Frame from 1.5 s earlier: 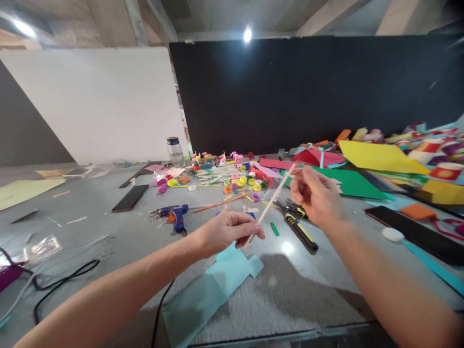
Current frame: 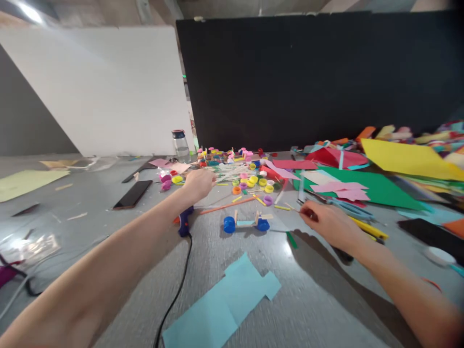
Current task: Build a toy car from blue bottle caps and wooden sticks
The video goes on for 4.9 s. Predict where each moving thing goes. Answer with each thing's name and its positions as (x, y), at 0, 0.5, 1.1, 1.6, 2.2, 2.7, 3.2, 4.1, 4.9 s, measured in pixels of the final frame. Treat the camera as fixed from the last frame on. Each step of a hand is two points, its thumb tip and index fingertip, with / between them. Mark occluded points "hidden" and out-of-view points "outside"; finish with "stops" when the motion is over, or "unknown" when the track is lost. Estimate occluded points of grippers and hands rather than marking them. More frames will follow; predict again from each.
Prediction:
long wooden stick: (236, 175) (214, 192) stops
short wooden stick: (291, 208) (282, 218) (258, 229) (263, 226) (274, 246) (281, 262) (263, 235) hidden hidden
black and yellow snips: (325, 224) (325, 224) (325, 224) (325, 224) (334, 234) (271, 269) (277, 227) (278, 237) (277, 238)
left hand: (222, 182)/(219, 179) (271, 216)/(274, 207) (262, 231)/(263, 236) (264, 234)/(264, 236) (275, 251)/(282, 259) (288, 269)/(282, 279) (262, 241)/(266, 247) (248, 230)/(257, 228) (243, 229)/(250, 231)
right hand: (302, 215)/(303, 218) (294, 225)/(294, 227) (346, 215)/(351, 220) (342, 224)/(348, 219) (354, 233)/(349, 224) (300, 254)/(291, 239) (280, 250)/(273, 207) (295, 274)/(285, 221) (295, 275)/(287, 224)

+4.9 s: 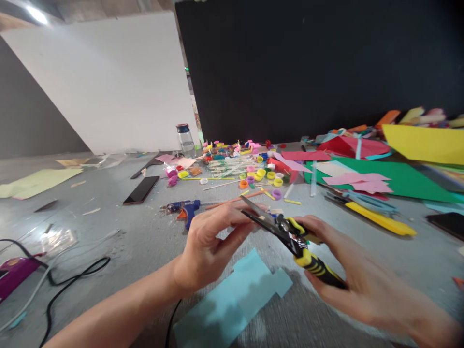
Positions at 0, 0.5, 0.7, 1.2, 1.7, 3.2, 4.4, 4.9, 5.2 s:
black and yellow snips: (291, 238) (296, 243) (309, 245) (286, 210) (290, 217) (291, 222) (291, 224) (304, 219) (301, 221)
left hand: (251, 226)/(259, 228) (260, 230)/(266, 236) (270, 235)/(273, 243) (257, 194)/(257, 205) (258, 202)/(261, 215) (256, 204)/(255, 216) (258, 209)/(256, 224) (249, 195)/(248, 201) (240, 187)/(241, 192)
right hand: (308, 273)/(299, 220) (314, 276)/(303, 226) (319, 270)/(306, 235) (293, 228)/(286, 203) (301, 235)/(292, 211) (296, 239)/(292, 223) (300, 239)/(299, 229) (296, 231)/(297, 222) (294, 234)/(294, 217)

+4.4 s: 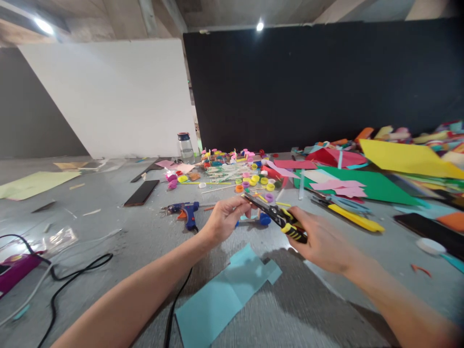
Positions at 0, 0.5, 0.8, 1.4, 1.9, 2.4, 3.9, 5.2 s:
short wooden stick: (248, 203) (240, 196) (240, 195) (252, 207) (257, 211) (237, 201) (252, 252) (255, 231)
black and yellow snips: (280, 217) (288, 213) (286, 214) (291, 206) (319, 209) (320, 228) stops
light blue paper sheet: (227, 292) (227, 292) (227, 292) (227, 292) (227, 292) (227, 292) (232, 309) (248, 286)
left hand: (252, 204)/(250, 218) (244, 192)/(244, 198) (237, 185)/(238, 190) (247, 193)/(247, 199) (250, 198)/(257, 206) (244, 188)/(244, 188) (252, 267)/(245, 264) (274, 243)/(259, 246)
right hand: (288, 233)/(287, 224) (285, 226)/(286, 218) (283, 228)/(283, 214) (290, 219)/(292, 207) (316, 220)/(334, 217) (302, 211)/(308, 216) (263, 252)/(263, 255) (270, 237)/(277, 245)

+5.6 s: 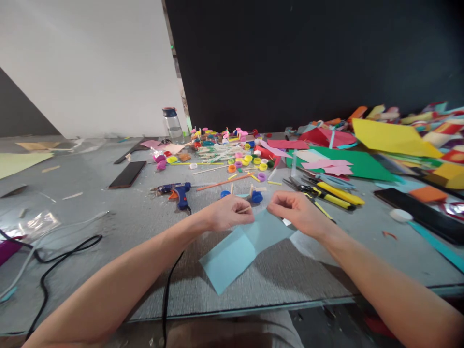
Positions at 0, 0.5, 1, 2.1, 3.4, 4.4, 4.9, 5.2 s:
short wooden stick: (245, 213) (246, 207) (251, 205) (250, 206) (256, 221) (250, 207) (252, 209) (254, 207)
light blue paper sheet: (243, 246) (239, 252) (241, 253) (237, 248) (250, 253) (282, 270) (287, 270) (285, 267)
left hand: (257, 221)/(245, 224) (263, 215)/(255, 220) (256, 220)/(255, 219) (259, 219)/(255, 220) (267, 224)/(262, 229) (267, 215)/(257, 223) (269, 217)/(261, 224) (272, 219)/(260, 225)
right hand: (265, 206)/(275, 215) (260, 210)/(267, 216) (259, 216)/(267, 217) (267, 209)/(273, 211) (269, 196)/(270, 207) (272, 209)/(270, 213) (267, 213)/(270, 217) (269, 213)/(273, 219)

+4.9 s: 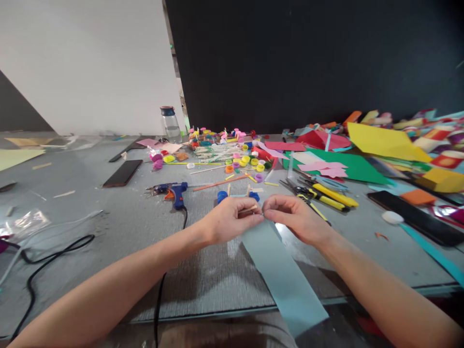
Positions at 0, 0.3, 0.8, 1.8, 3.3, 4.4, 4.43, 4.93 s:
short wooden stick: (248, 210) (250, 208) (248, 204) (241, 198) (228, 178) (250, 214) (250, 214) hidden
light blue paper sheet: (281, 271) (278, 268) (281, 262) (272, 253) (268, 213) (266, 228) (266, 228) (300, 177)
small light blue paper strip: hidden hidden hidden hidden (293, 184) (290, 190) (290, 190) (386, 153)
left hand: (265, 218)/(257, 225) (268, 219)/(255, 226) (268, 216)/(259, 222) (259, 208)/(247, 216) (242, 187)/(238, 191) (270, 222)/(264, 232) (270, 222)/(264, 232) (294, 145)/(291, 158)
right hand: (263, 214)/(266, 218) (265, 214)/(269, 219) (270, 212)/(271, 215) (267, 210)/(274, 219) (284, 188)/(288, 197) (285, 192)/(290, 204) (286, 190)/(292, 203) (375, 154)/(377, 168)

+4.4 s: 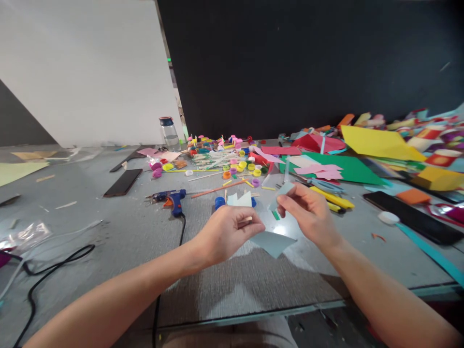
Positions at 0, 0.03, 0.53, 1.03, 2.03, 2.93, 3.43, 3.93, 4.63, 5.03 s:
short wooden stick: (246, 219) (246, 219) hidden hidden (268, 211) (275, 205) (275, 205) (278, 212) stops
light blue paper sheet: (261, 233) (261, 233) (294, 181) (280, 182) (268, 179) stops
small light blue paper strip: (282, 195) (282, 195) (370, 157) (334, 161) (290, 196) (284, 204) (286, 214) (285, 228) (281, 232) (290, 234)
left hand: (265, 227)/(260, 236) (265, 227)/(260, 237) (286, 151)/(284, 164) (298, 154)/(297, 165) (274, 203)/(270, 205) (280, 210)/(278, 208) (277, 211)/(279, 210) (280, 216)/(279, 219) (281, 213)/(282, 221) (281, 210)/(279, 221)
right hand: (277, 197)/(284, 209) (278, 195)/(285, 207) (360, 158)/(363, 171) (331, 163)/(337, 170) (285, 198)/(290, 198) (279, 206)/(283, 210) (283, 205)/(282, 209) (282, 210)/(283, 213) (279, 211)/(283, 217) (291, 209)/(292, 216)

